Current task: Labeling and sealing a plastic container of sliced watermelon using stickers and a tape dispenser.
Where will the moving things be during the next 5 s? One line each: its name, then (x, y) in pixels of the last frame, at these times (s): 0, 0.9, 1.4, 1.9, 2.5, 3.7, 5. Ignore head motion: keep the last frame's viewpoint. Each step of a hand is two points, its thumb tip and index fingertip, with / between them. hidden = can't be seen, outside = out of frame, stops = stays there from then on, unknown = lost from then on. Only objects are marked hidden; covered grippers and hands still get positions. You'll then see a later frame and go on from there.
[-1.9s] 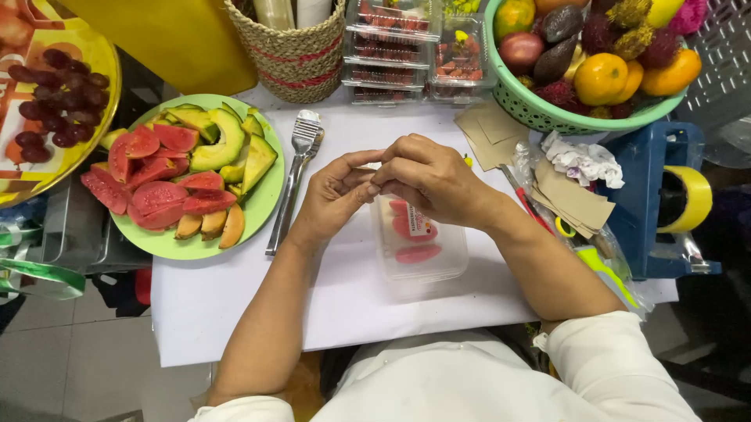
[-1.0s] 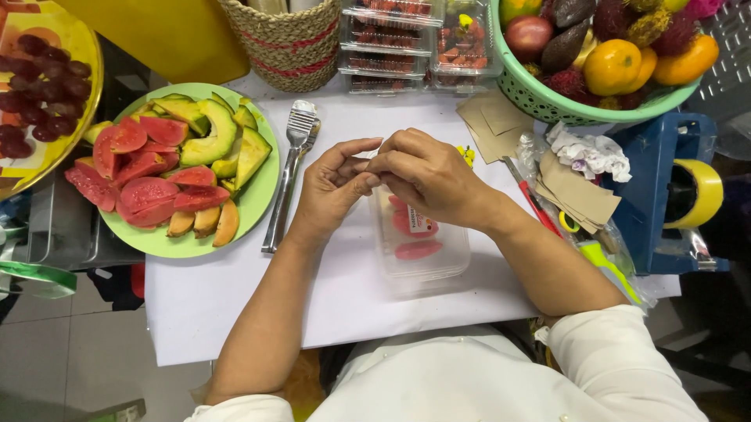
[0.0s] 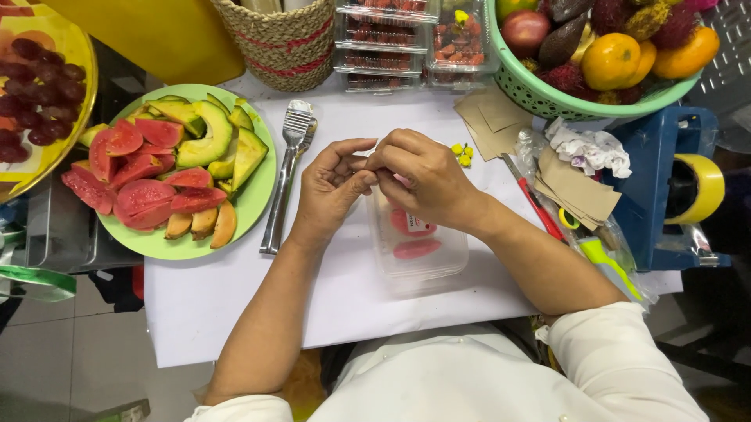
left hand: (376, 175)/(369, 142) (369, 172)/(370, 143) (370, 172)/(372, 147) (363, 165)/(366, 143) (366, 168)/(371, 149) (367, 165)/(371, 146) (376, 177)/(377, 145)

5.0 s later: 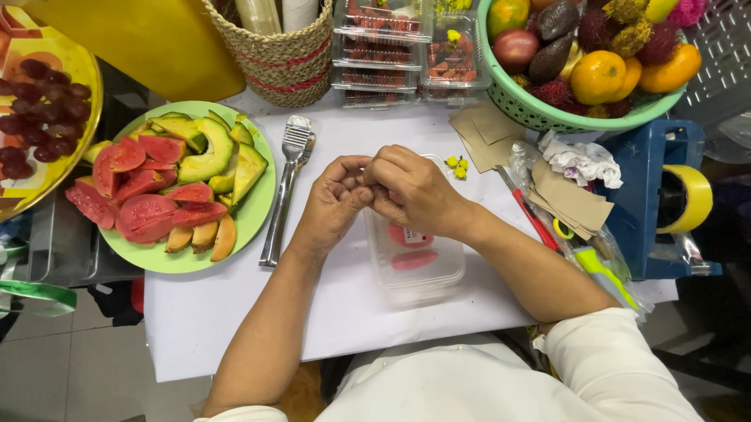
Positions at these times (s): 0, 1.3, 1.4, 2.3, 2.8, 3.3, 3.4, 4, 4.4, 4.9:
left hand: (373, 189)/(375, 158) (371, 187)/(367, 163) (372, 188)/(368, 162) (370, 185)/(367, 162) (373, 191)/(369, 162) (373, 183)/(372, 155) (371, 179)/(372, 154) (365, 178)/(365, 168) (363, 173)/(361, 167) (372, 175)/(377, 167)
right hand: (373, 185)/(373, 191) (375, 184)/(368, 183) (376, 182)/(370, 182) (374, 180)/(367, 181) (373, 183)/(370, 185) (378, 172)/(372, 173) (378, 171)/(372, 172) (375, 169)/(368, 168) (378, 167)/(372, 167) (379, 163)/(370, 157)

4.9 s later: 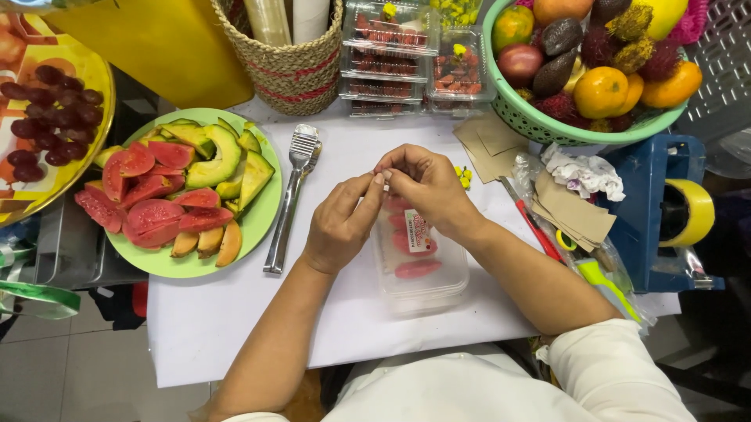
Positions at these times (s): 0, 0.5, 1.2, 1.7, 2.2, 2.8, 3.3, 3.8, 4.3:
small sticker scrap: (385, 184) (372, 178) (369, 193) (373, 194) (378, 196) hidden hidden hidden (383, 184)
left hand: (379, 186)/(384, 179) (368, 182)/(372, 180) (366, 192)/(375, 192) (378, 192)/(390, 192) (376, 195)/(386, 209) (368, 187)/(383, 206) (376, 192)/(381, 206) (380, 196)/(394, 209) (366, 185)/(375, 202)
right hand: (385, 174)/(377, 168) (378, 178)/(368, 171) (374, 189)/(369, 190) (382, 179)/(391, 183) (380, 191)/(390, 194) (372, 192)/(381, 194) (371, 195)/(390, 200) (377, 191)/(400, 198) (384, 182)/(382, 180)

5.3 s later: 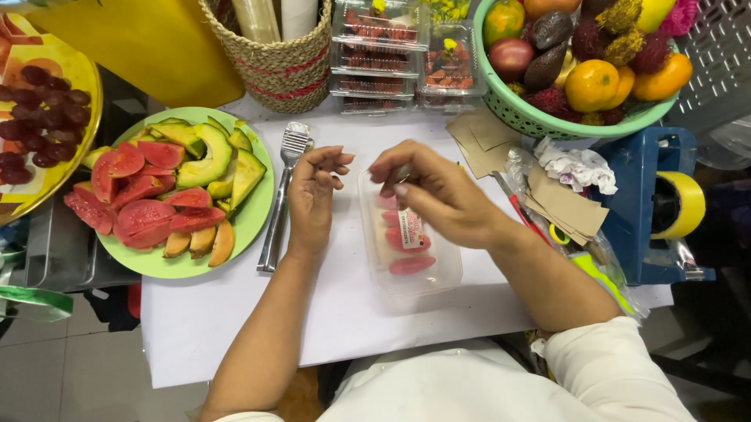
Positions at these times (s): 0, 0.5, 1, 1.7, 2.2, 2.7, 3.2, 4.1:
clear plastic container of watermelon slices: (411, 231) (411, 231) (411, 231) (411, 231) (406, 230) (403, 206) stops
left hand: (324, 180)/(340, 152) (351, 170)/(351, 165) (357, 167)/(362, 167) (362, 172)/(370, 173) (371, 183)/(359, 174) (367, 180)/(356, 163) (366, 180)/(354, 139) (358, 182)/(360, 141)
right hand: (401, 190)/(377, 174) (723, 365)/(739, 345) (744, 347)/(714, 318) (449, 168)/(450, 160) (436, 208)/(435, 166) (434, 190)/(437, 149) (435, 181)/(439, 138) (433, 183)/(439, 136)

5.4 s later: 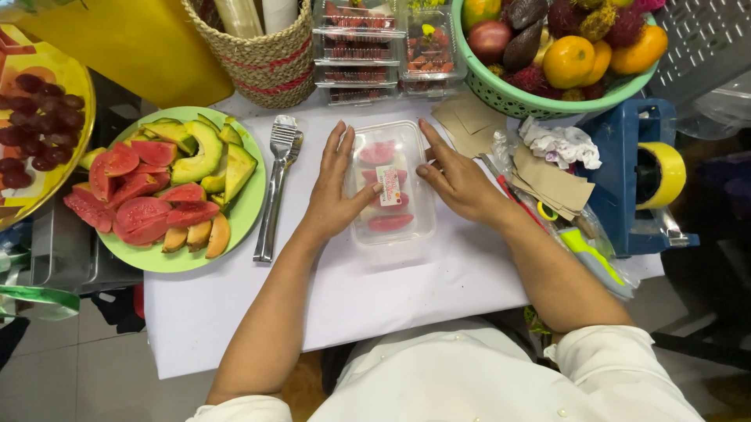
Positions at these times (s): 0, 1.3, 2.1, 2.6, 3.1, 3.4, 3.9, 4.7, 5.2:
right hand: (423, 166)/(425, 120) (680, 243)/(682, 235) (685, 224)/(686, 226) (699, 229)/(699, 223) (700, 242)/(707, 234) (700, 245)/(707, 243) (678, 249)/(696, 251) (674, 250)/(700, 252) (671, 248)/(695, 254)

